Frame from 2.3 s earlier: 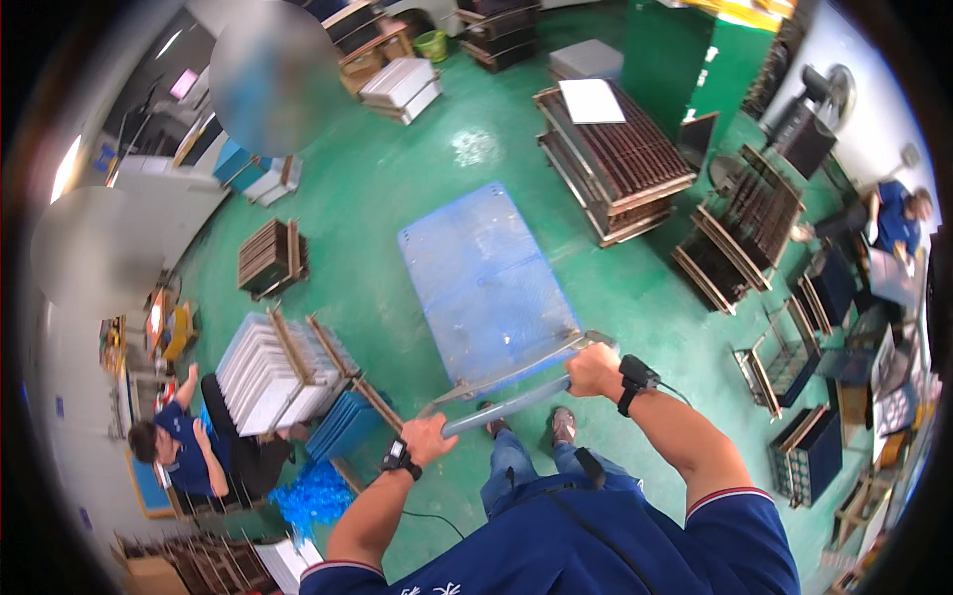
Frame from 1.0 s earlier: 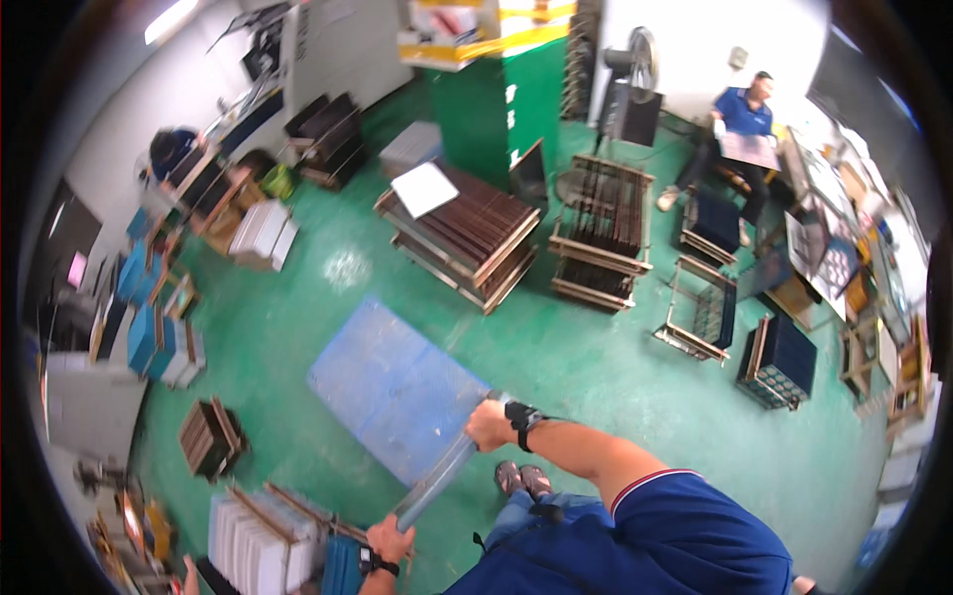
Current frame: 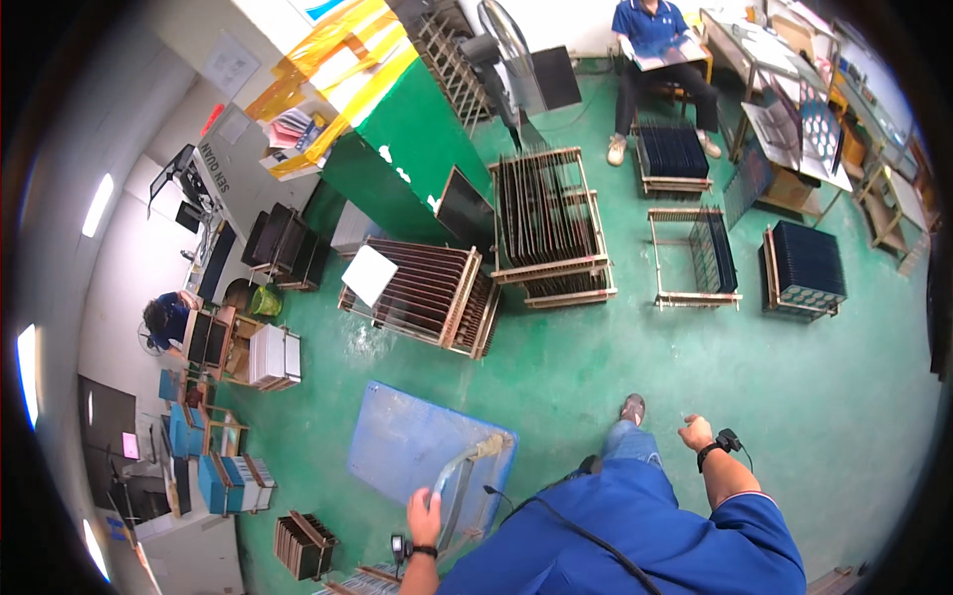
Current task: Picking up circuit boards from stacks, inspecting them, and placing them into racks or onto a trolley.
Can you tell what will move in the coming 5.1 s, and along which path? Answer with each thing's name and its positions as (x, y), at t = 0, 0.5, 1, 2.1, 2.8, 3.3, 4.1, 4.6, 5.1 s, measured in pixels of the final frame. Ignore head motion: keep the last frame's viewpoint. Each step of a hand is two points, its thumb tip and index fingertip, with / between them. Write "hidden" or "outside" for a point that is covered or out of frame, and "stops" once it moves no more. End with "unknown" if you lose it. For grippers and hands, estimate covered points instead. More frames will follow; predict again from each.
blue platform trolley: (427, 454) (557, 179) stops
black circuit board panel: hidden hidden (560, 196) (575, 183) (669, 105) (680, 110) (681, 111) (691, 93) (691, 88)
left hand: (438, 498)/(427, 490) (513, 312)/(508, 305) (563, 229)/(561, 223) (562, 174)/(553, 180) (608, 93)/(616, 100) (621, 93)/(629, 97) (616, 91)/(623, 97) (619, 86)/(624, 86) (617, 82)/(622, 80)
right hand: (680, 431)/(687, 421) (732, 392)/(734, 386) (714, 434)/(716, 437) (727, 368)/(728, 373) (731, 145)/(726, 146) (742, 154)/(738, 153) (738, 154)/(736, 152) (740, 146)/(741, 144) (736, 146)/(738, 144)

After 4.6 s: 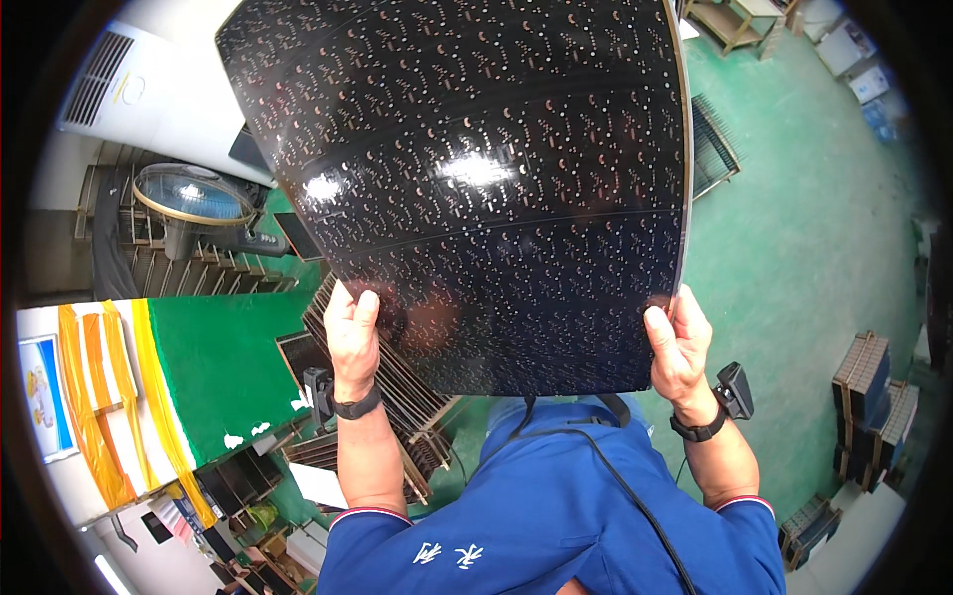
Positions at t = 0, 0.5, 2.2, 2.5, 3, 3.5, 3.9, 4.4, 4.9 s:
black circuit board panel: (499, 208) (492, 197) (486, 248) (485, 250) (477, 266) (485, 282) (451, 230) (617, 181) (558, 144)
left hand: (368, 294)/(371, 265) (360, 292)/(360, 264) (382, 327)/(374, 281) (377, 330)/(370, 282) (371, 316)/(372, 275) (380, 299)/(384, 269) (403, 285)/(392, 253) (562, 361)/(558, 303) (413, 262)/(414, 242)
right hand: (649, 313)/(644, 286) (644, 320)/(641, 296) (642, 297)/(631, 279) (639, 296)/(627, 283) (629, 288)/(615, 277) (618, 286)/(601, 272) (593, 293)/(611, 239) (627, 302)/(623, 282) (666, 314)/(666, 268)

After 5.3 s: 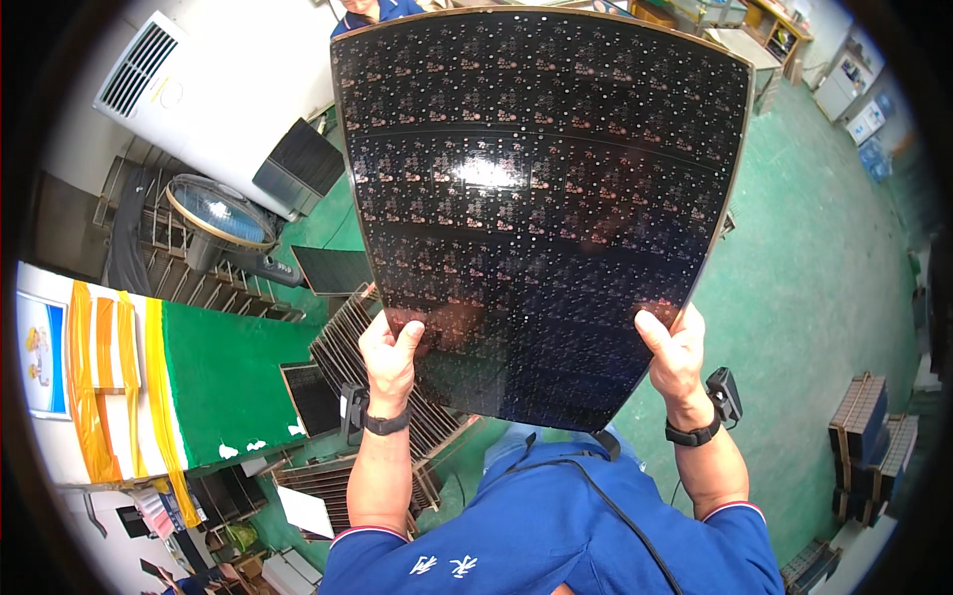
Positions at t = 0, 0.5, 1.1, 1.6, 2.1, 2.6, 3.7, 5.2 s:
black circuit board panel: (533, 223) (522, 233) (521, 232) (515, 250) (522, 257) (533, 246) (543, 244) (530, 260)
left hand: (419, 324)/(418, 318) (415, 339)/(415, 333) (417, 350)/(415, 333) (432, 355)/(427, 335) (439, 350)/(434, 332) (443, 352)/(440, 340) (447, 348)/(442, 339) (445, 337)/(440, 318)
right hand: (638, 317)/(638, 303) (641, 314)/(638, 285) (644, 333)/(642, 290) (644, 334)/(645, 293) (646, 328)/(645, 298) (653, 326)/(653, 297) (662, 326)/(665, 287) (640, 334)/(641, 316)

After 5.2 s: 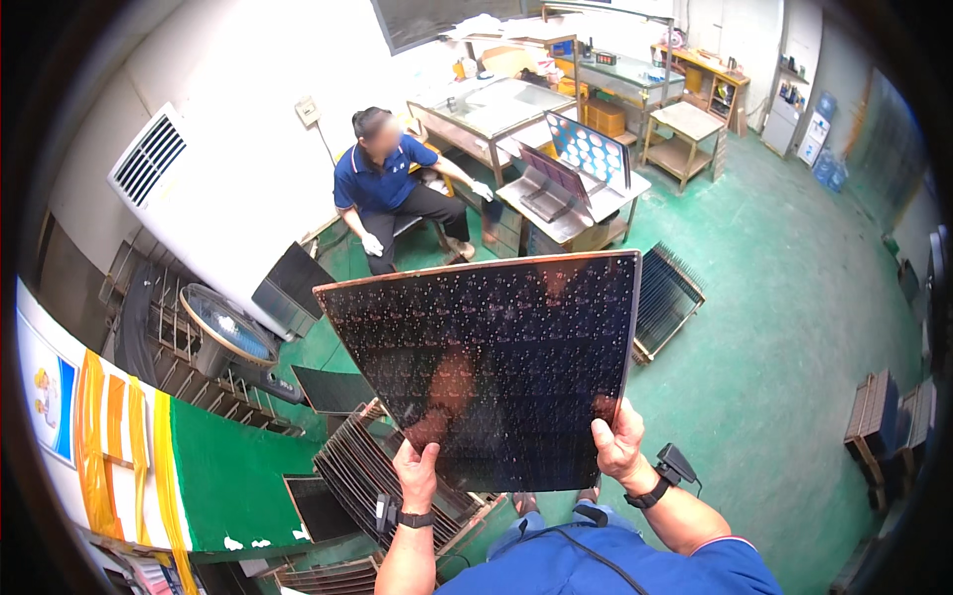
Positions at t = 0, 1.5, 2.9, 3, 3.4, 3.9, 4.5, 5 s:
black circuit board panel: (499, 375) (580, 414) (584, 432) (584, 436) (582, 437) (584, 434) (601, 430) (538, 379)
left hand: (435, 444)/(431, 429) (530, 510)/(548, 498) (527, 519)/(544, 506) (526, 518)/(545, 506) (531, 516)/(548, 505) (529, 514)/(548, 503) (524, 511)/(543, 500) (407, 403)/(406, 393)
right hand: (594, 421)/(595, 406) (634, 390)/(604, 384) (622, 397)/(593, 392) (621, 398)/(592, 393) (623, 400)/(593, 395) (623, 404)/(593, 400) (630, 408)/(601, 403) (621, 455)/(608, 433)

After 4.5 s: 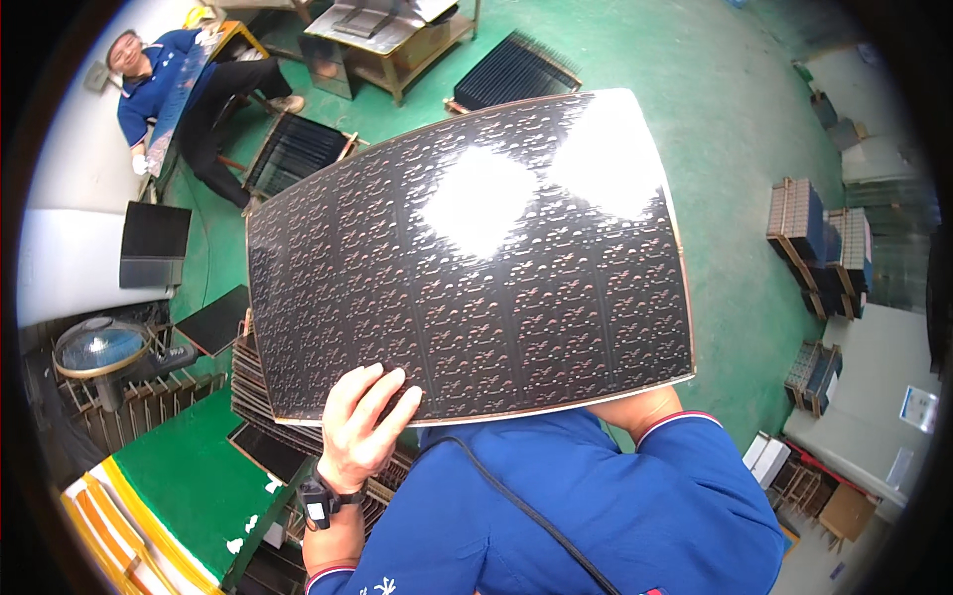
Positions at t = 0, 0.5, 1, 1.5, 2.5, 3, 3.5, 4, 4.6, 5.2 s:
black circuit board panel: (465, 268) (344, 234) (367, 309) (379, 301) (367, 308) (334, 336) (322, 346) (318, 345) (317, 344) (319, 337)
left hand: (399, 414)/(413, 395) (215, 342)/(210, 331) (216, 328)/(208, 303) (236, 386)/(250, 378) (211, 392)/(222, 377) (188, 398)/(194, 380) (177, 398)/(185, 380) (175, 396)/(184, 381) stops
right hand: (501, 225)/(463, 225) (498, 299)/(477, 269) (476, 376)/(451, 342) (468, 368)/(442, 339) (475, 376)/(450, 339) (487, 367)/(468, 353) (496, 356)/(474, 324) (495, 357)/(473, 326) (499, 359)/(480, 333) (502, 372)/(482, 326)

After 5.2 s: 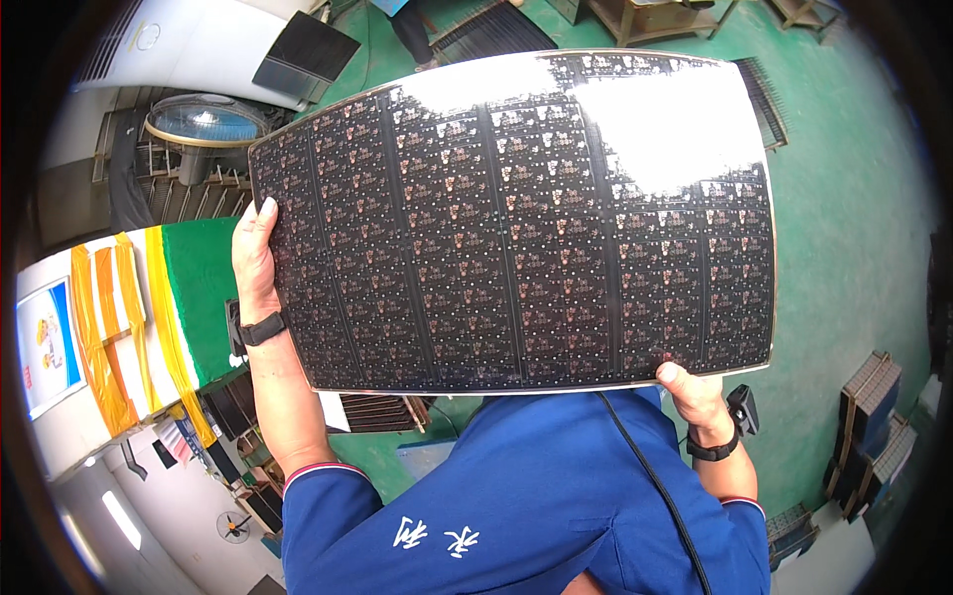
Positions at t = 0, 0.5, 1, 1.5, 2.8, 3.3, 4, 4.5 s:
black circuit board panel: (509, 226) (510, 228) (514, 231) (517, 233) (608, 130) (601, 168) (325, 213) (382, 246)
left hand: (267, 200)/(288, 182) (271, 203)/(292, 188) (276, 205)/(294, 188) (280, 203)/(299, 189) (318, 185)/(325, 171) (458, 214)/(456, 167) (314, 258)/(317, 264) (373, 262)/(373, 270)
right hand: (661, 372)/(663, 316) (646, 389)/(642, 333) (630, 402)/(627, 377) (628, 401)/(624, 367) (674, 275)/(655, 287) (729, 288)/(738, 250) (697, 260)/(682, 244) (686, 279)/(670, 268)

